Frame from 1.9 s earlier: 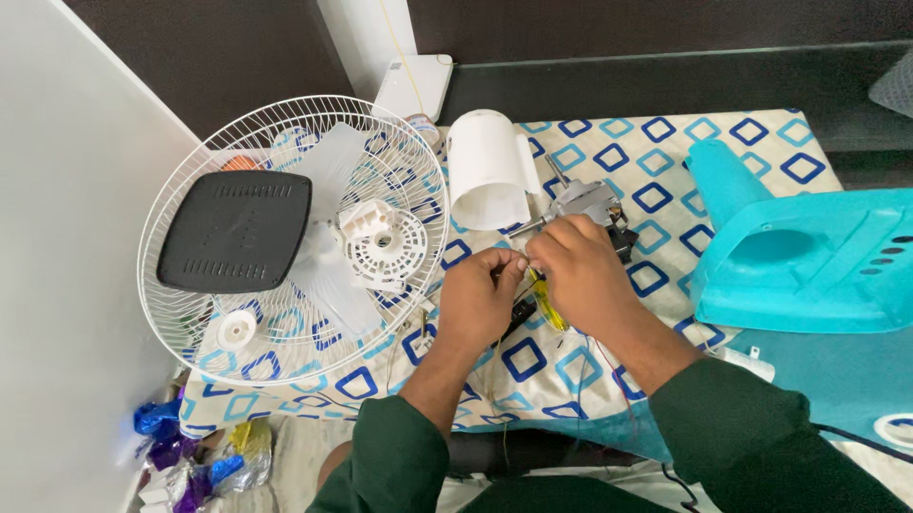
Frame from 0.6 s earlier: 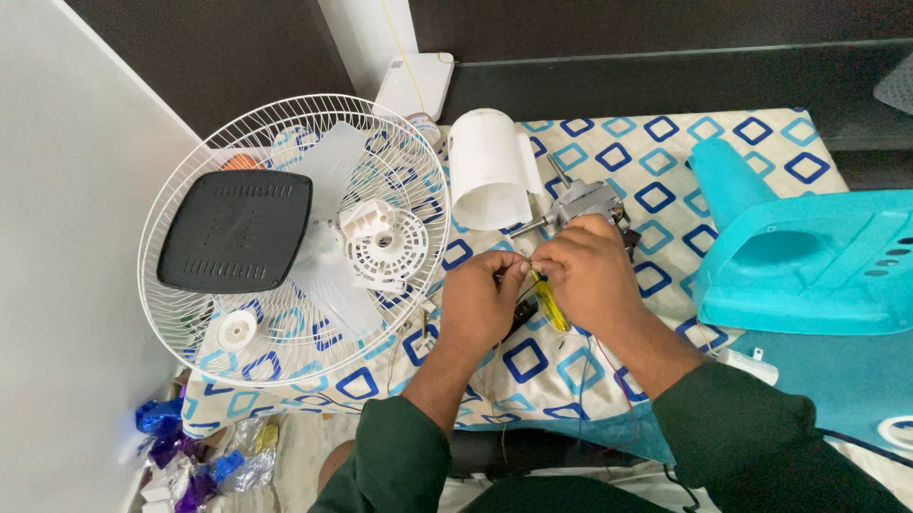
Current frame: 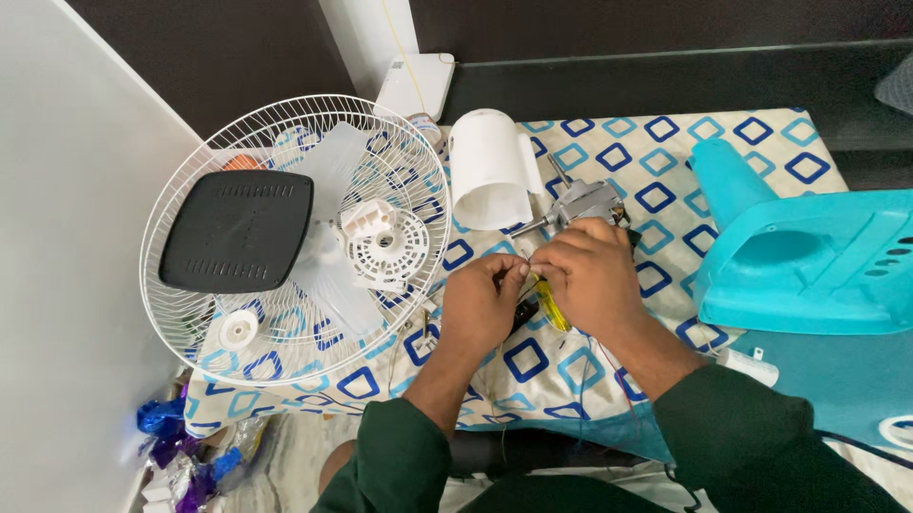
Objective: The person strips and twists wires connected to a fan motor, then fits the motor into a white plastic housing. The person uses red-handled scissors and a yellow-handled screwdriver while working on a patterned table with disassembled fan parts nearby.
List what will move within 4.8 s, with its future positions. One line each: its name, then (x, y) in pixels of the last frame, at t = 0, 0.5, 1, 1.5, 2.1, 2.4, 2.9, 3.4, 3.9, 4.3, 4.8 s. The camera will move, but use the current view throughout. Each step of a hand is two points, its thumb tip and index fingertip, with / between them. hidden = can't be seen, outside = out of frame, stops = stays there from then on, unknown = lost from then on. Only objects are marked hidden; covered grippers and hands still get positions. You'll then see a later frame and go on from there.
yellow-handled screwdriver: (548, 301) (548, 301) (548, 301) (541, 298) (540, 276) (500, 264) (490, 266) (489, 280) stops
yellow wire: (494, 363) (508, 329) (505, 340) stops
black wire: hidden hidden hidden hidden (524, 284) (466, 364) (461, 383) (482, 308) (471, 388) (457, 425) (698, 468)
left hand: (526, 266)/(523, 266) (496, 299)/(497, 288) (489, 311)/(498, 299) (507, 259)/(529, 250) (488, 249)/(498, 243) (456, 256)/(460, 250) (445, 293)/(451, 288) (468, 312)/(473, 287) (470, 309)/(468, 289) (467, 301)/(465, 278) (468, 314)/(485, 278)
right hand: (536, 267)/(539, 260) (612, 278)/(619, 266) (580, 344)/(595, 314) (580, 331)/(599, 312) (580, 330)/(597, 313) (579, 332)/(597, 316) (574, 342)/(595, 323) (564, 352)/(581, 329) (471, 499)/(463, 461) (471, 479)/(465, 467) (648, 339)/(665, 363)

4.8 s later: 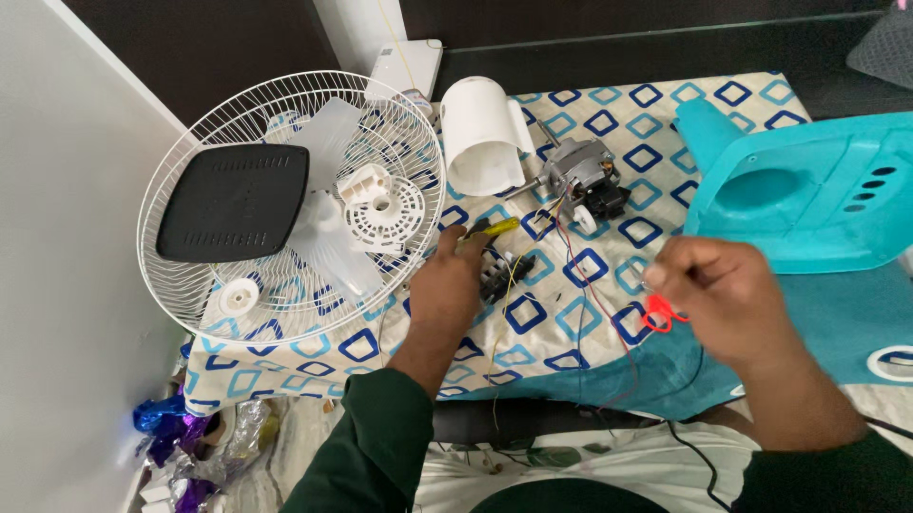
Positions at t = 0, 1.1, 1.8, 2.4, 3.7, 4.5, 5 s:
white wire: hidden (418, 265) (526, 336) (556, 363) (488, 359) (493, 334) (501, 315)
black wire: (696, 373) (621, 232) (606, 314) stops
left hand: (468, 276)/(482, 240) (417, 251)/(410, 247) (521, 348)/(522, 345) (544, 353)/(541, 338) (491, 292)/(490, 291) (515, 251)/(517, 246) (507, 248)/(510, 241)
right hand: (643, 275)/(659, 297) (621, 249)/(628, 195) (574, 294)/(553, 286) (601, 300)/(589, 302) (547, 239)/(548, 211) (540, 251)/(560, 246) (541, 245)/(527, 226)

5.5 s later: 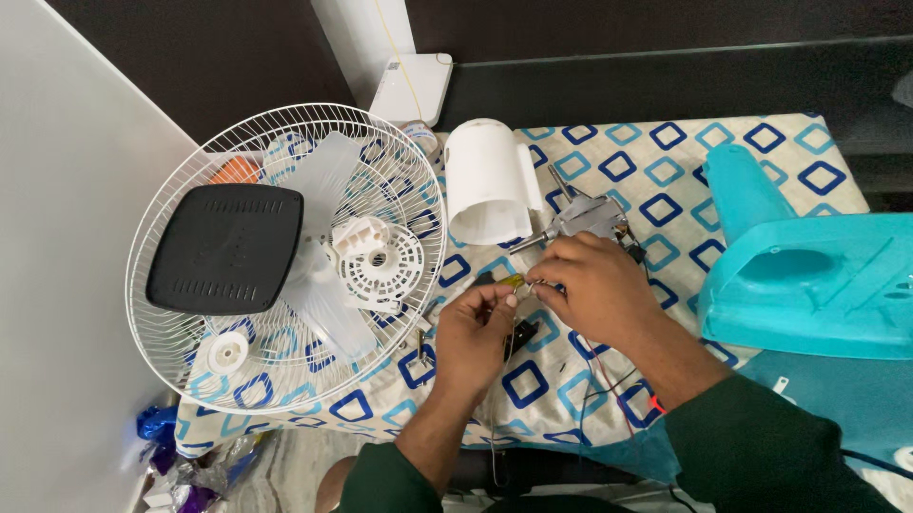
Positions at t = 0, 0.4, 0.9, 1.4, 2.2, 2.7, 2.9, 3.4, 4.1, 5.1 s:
white wire: (495, 385) (495, 385) (497, 377) (505, 369) (511, 370) (506, 385) (512, 373) (509, 382) (504, 384) (505, 389)
left hand: (514, 298)/(518, 292) (515, 296)/(519, 294) (531, 256)/(532, 256) (546, 253)/(550, 245) (561, 258)/(570, 255) (566, 265)/(570, 256) (558, 263)/(562, 257) (566, 268)/(570, 258) (561, 267)/(567, 261) (559, 267)/(558, 261)
right hand: (538, 295)/(536, 280) (539, 291)/(537, 276) (545, 255)/(545, 246) (554, 253)/(558, 247) (587, 257)/(568, 237) (575, 260)/(576, 263) (578, 257)/(577, 262) (578, 259)/(585, 263) (578, 272)/(582, 260) (583, 239)/(584, 264)

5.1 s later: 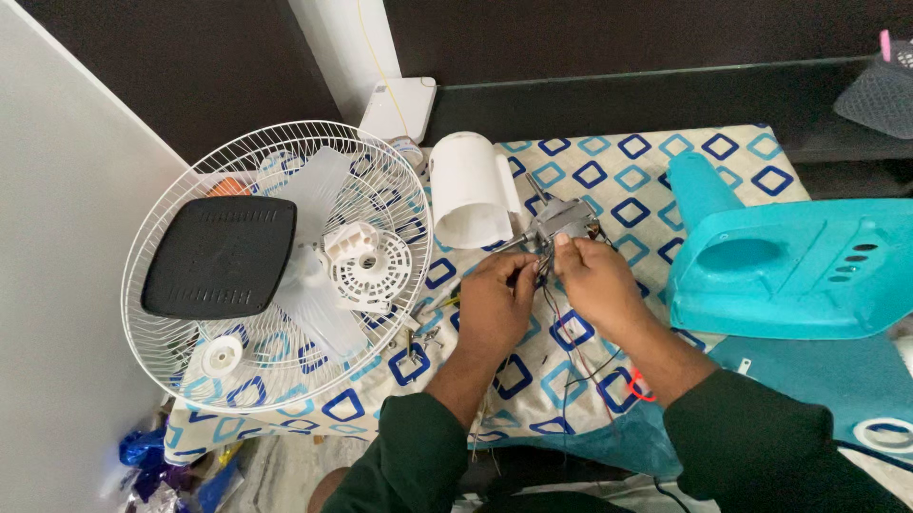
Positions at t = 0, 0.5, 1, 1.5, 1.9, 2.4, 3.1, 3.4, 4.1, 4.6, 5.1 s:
left hand: (534, 266)/(534, 260) (537, 268)/(538, 260) (530, 270)/(533, 264) (535, 273)/(537, 265) (533, 271)/(534, 267) (526, 271)/(528, 263) (508, 267)/(511, 265) (513, 267)/(511, 258) (514, 268)/(515, 264) (515, 264)/(526, 273) (519, 264)/(527, 277)
right hand: (556, 240)/(558, 264) (551, 269)/(556, 263) (555, 271)/(551, 251) (547, 267)/(547, 277) (547, 280)/(545, 258) (545, 267)/(542, 273) (523, 270)/(518, 248) (528, 263)/(522, 251) stops

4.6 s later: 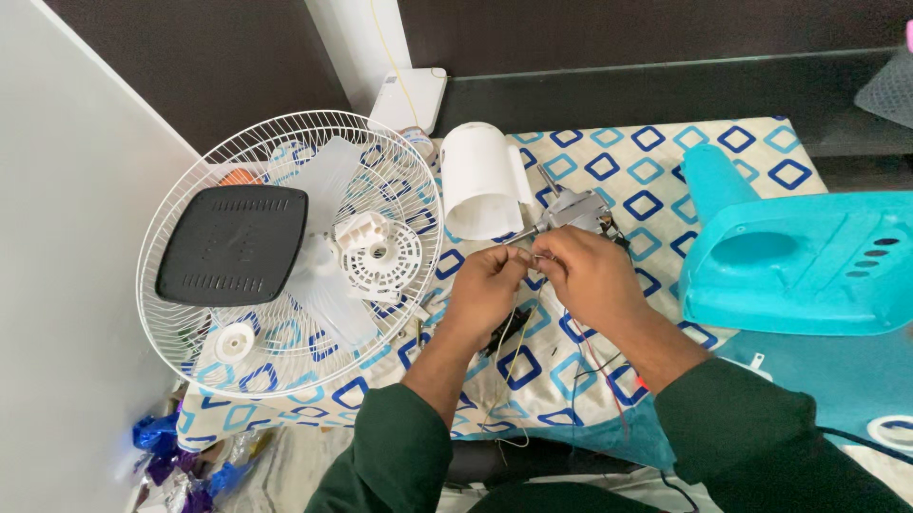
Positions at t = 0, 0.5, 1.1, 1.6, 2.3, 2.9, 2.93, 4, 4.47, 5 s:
white wire: (506, 365) (484, 377) (487, 379) (483, 379) (488, 379) stops

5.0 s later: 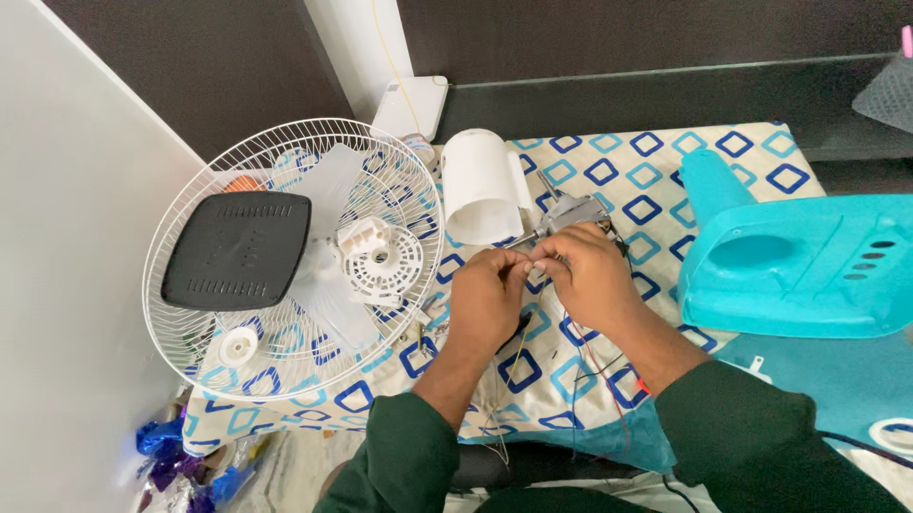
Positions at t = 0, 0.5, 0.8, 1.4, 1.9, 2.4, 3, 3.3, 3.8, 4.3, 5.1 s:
white wire: (491, 385) (493, 378) (483, 377) (507, 369) (513, 366) (534, 327) (560, 408) (565, 392) stops
left hand: (530, 262)/(525, 263) (523, 267)/(526, 275) (526, 264)/(532, 276) (533, 276)/(529, 274) (513, 292)/(503, 276) (529, 340)/(523, 312) (563, 380)/(558, 358) (532, 312)/(530, 292) (547, 294)/(535, 289) (521, 285)/(509, 258) (466, 370)/(462, 352)
right hand: (541, 263)/(541, 256) (543, 266)/(535, 247) (541, 266)/(535, 258) (546, 269)/(543, 266) (561, 278)/(547, 254) (593, 327)/(597, 318) (576, 325)/(585, 301) (563, 335)/(581, 300) (555, 353)/(570, 302) (558, 350)/(574, 302) (630, 292)/(625, 283)

